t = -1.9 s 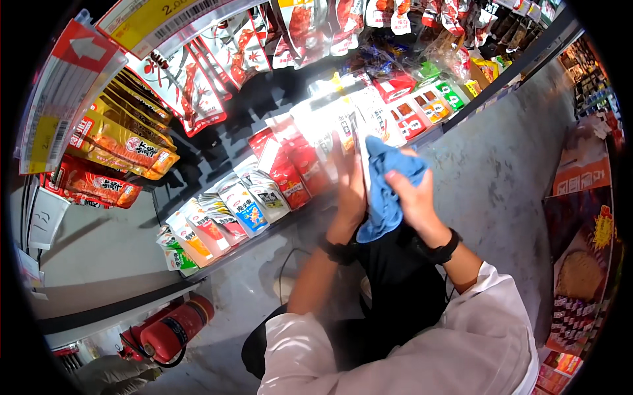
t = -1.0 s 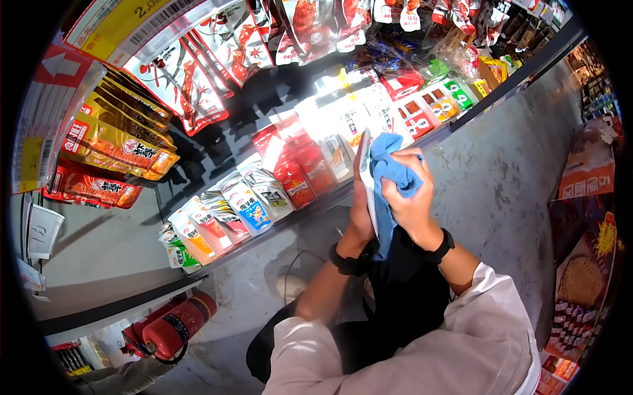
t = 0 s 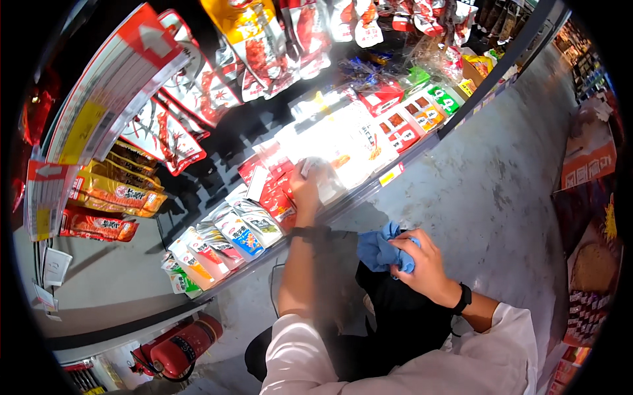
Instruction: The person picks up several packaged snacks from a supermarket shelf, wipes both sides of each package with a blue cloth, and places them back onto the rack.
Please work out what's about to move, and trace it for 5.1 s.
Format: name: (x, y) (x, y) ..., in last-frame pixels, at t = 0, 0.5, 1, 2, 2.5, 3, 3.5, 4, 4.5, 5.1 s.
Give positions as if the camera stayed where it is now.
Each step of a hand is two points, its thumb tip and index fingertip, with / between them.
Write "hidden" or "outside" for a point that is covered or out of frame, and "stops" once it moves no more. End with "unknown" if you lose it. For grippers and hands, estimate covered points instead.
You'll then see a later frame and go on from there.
blue cloth: (383, 250) (368, 251) (342, 260) (349, 266) (383, 246) (442, 263) (469, 252) (490, 199) (478, 164) (473, 154)
red and white snack packet: hidden hidden hidden hidden hidden hidden hidden (376, 34) (370, 55) (389, 49)
left hand: (315, 166)/(309, 159) (309, 170)/(306, 159) (298, 197)/(298, 192) (288, 245)/(286, 231) (288, 235)/(285, 231) (286, 230)/(286, 230) (280, 234)/(282, 233) (332, 131)/(331, 126) (396, 38)/(367, 28) (417, 23)/(402, 24)
right hand: (396, 265)/(394, 243) (380, 266)/(376, 241) (356, 278)/(344, 255) (363, 285)/(351, 261) (394, 262)/(393, 239) (442, 282)/(453, 258) (467, 279)/(471, 248) (493, 221)/(493, 193) (482, 180)/(481, 157) (476, 169)/(475, 148)

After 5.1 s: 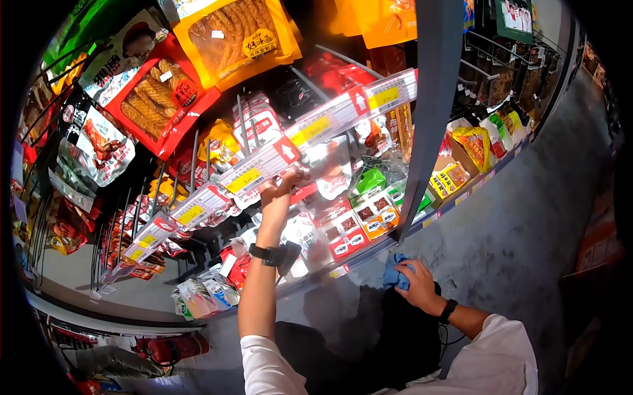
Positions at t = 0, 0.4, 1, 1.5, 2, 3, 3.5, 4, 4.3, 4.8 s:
blue cloth: (396, 273) (399, 272) (404, 271) (305, 265) (309, 270) (318, 287) (329, 296) (318, 289) (313, 304) (316, 304)
red and white snack packet: (294, 185) (313, 202) (311, 239) (321, 251) (321, 253) (318, 258) (326, 272) (321, 286) (317, 278) (304, 282)
left hand: (295, 167)/(291, 166) (309, 195)/(303, 183) (319, 255)/(320, 232) (316, 272)/(329, 258) (302, 272)/(319, 263) (294, 271)/(307, 260) (298, 273)/(309, 254) (292, 294)/(325, 273) (294, 287)/(326, 273) (290, 292)/(307, 264)
right hand: (398, 287)/(397, 268) (401, 285)/(402, 267) (408, 271)/(412, 254) (310, 287)/(300, 265) (313, 286)/(303, 268) (320, 292)/(311, 278) (323, 296)/(326, 286) (315, 296)/(312, 280) (312, 313)/(310, 297) (313, 308)/(313, 295)

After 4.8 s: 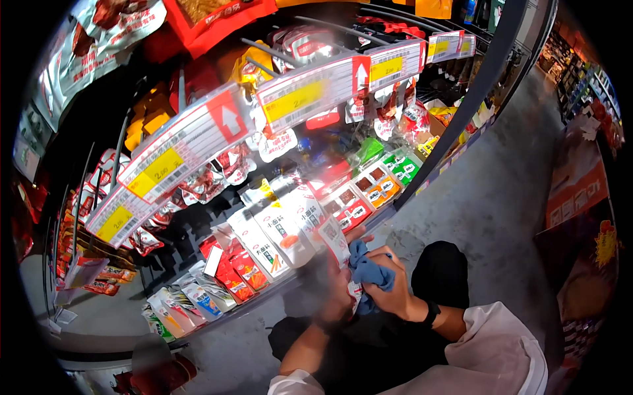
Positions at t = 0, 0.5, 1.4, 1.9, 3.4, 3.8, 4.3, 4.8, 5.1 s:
blue cloth: (368, 275) (387, 291) (432, 258) (429, 260) (433, 249) (434, 250) (438, 247) (435, 248) (452, 248)
red and white snack packet: (340, 255) (338, 248) (342, 168) (361, 144) (372, 135) (342, 144) (338, 106) stops
left hand: (346, 263)/(350, 227) (342, 241)/(306, 216) (315, 141)/(300, 130) (333, 92)/(322, 85) (312, 79)/(303, 65) (275, 95)/(277, 87) (256, 106)/(248, 101) (343, 180)/(347, 171) (435, 158)/(425, 130)
right hand: (364, 280)/(364, 264) (384, 285)/(385, 268) (431, 252)/(434, 238) (427, 253)/(430, 238) (430, 249)/(436, 231) (430, 250)/(434, 234) (436, 244)/(438, 229) (434, 248)/(435, 232) (453, 248)/(457, 231)

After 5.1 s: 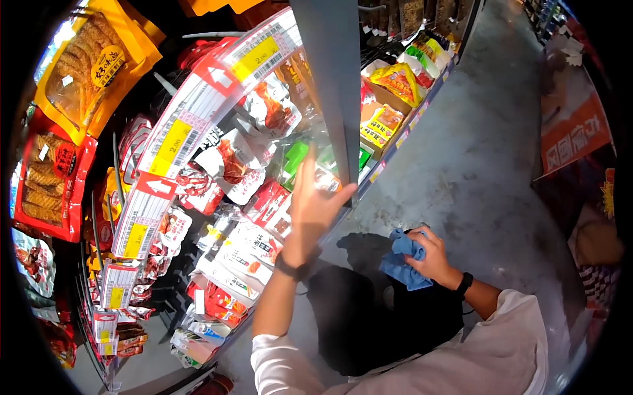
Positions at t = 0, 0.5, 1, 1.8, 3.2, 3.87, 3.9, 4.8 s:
blue cloth: (404, 259) (448, 243) (477, 187) (509, 149) (522, 140) (470, 81) (463, 77) (434, 85)
yellow triangular snack packet: (398, 83) (398, 83) (398, 83) (398, 83) (388, 71) (402, 95) (401, 96) (428, 116)
left hand: (346, 178)/(323, 147) (350, 160)/(337, 147) (313, 188)/(300, 176) (413, 102)/(406, 101) (388, 76)/(388, 77) (401, 112)/(390, 105) (402, 116)/(391, 108) (408, 127)/(417, 109)
right hand: (406, 257)/(409, 238) (449, 255)/(450, 233) (478, 192)/(476, 173) (515, 154)/(513, 138) (531, 142)/(528, 135) (475, 81)/(464, 68) (465, 77)/(455, 64) (440, 101)/(431, 78)

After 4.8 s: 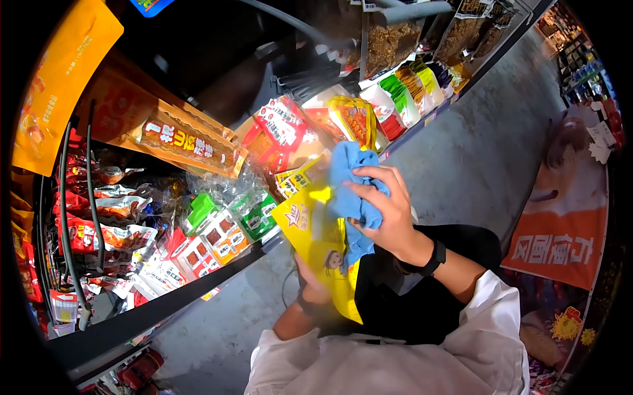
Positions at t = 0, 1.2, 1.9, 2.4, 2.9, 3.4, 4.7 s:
blue cloth: (354, 193) (368, 204) (359, 221) (343, 241) (344, 262) (380, 259) (346, 236)
yellow triangular snack packet: (321, 239) (348, 255) (335, 242) (344, 224) (292, 224) (347, 255) (313, 207)
left hand: (290, 244)/(322, 211) (323, 237)/(367, 218) (306, 276)/(329, 227) (302, 262)/(329, 232) (295, 258)/(317, 224) (291, 227)/(300, 197) (294, 238)/(330, 201)
right hand: (355, 216)/(350, 184) (365, 224)/(364, 193) (351, 241)/(351, 215) (351, 264)/(340, 245) (346, 296)/(341, 263) (362, 266)/(359, 246) (358, 272)/(336, 252)

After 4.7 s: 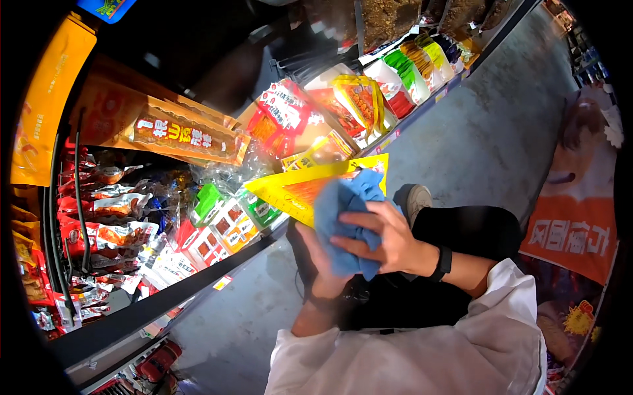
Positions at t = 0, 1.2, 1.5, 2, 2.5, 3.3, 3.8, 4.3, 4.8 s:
blue cloth: (349, 222) (339, 231) (340, 222) (349, 231) (346, 223) (374, 215) (354, 209) (341, 189) (344, 193)
yellow triangular snack packet: (312, 193) (286, 219) (296, 220) (304, 209) (294, 201) (325, 110) (353, 106) stops
left hand: (293, 226)/(331, 186) (274, 250)/(294, 203) (301, 254)/(331, 216) (293, 243)/(333, 204) (300, 232)/(326, 202) (319, 99)/(311, 90) (298, 118)/(302, 104) (151, 51)/(115, 45) outside
right hand: (363, 261)/(337, 241) (351, 265)/(337, 243) (344, 255)/(335, 234) (344, 274)/(338, 242) (345, 260)/(344, 231) (374, 242)/(375, 215) (359, 234)/(358, 208) (345, 209)/(344, 189) (350, 212)/(350, 189)

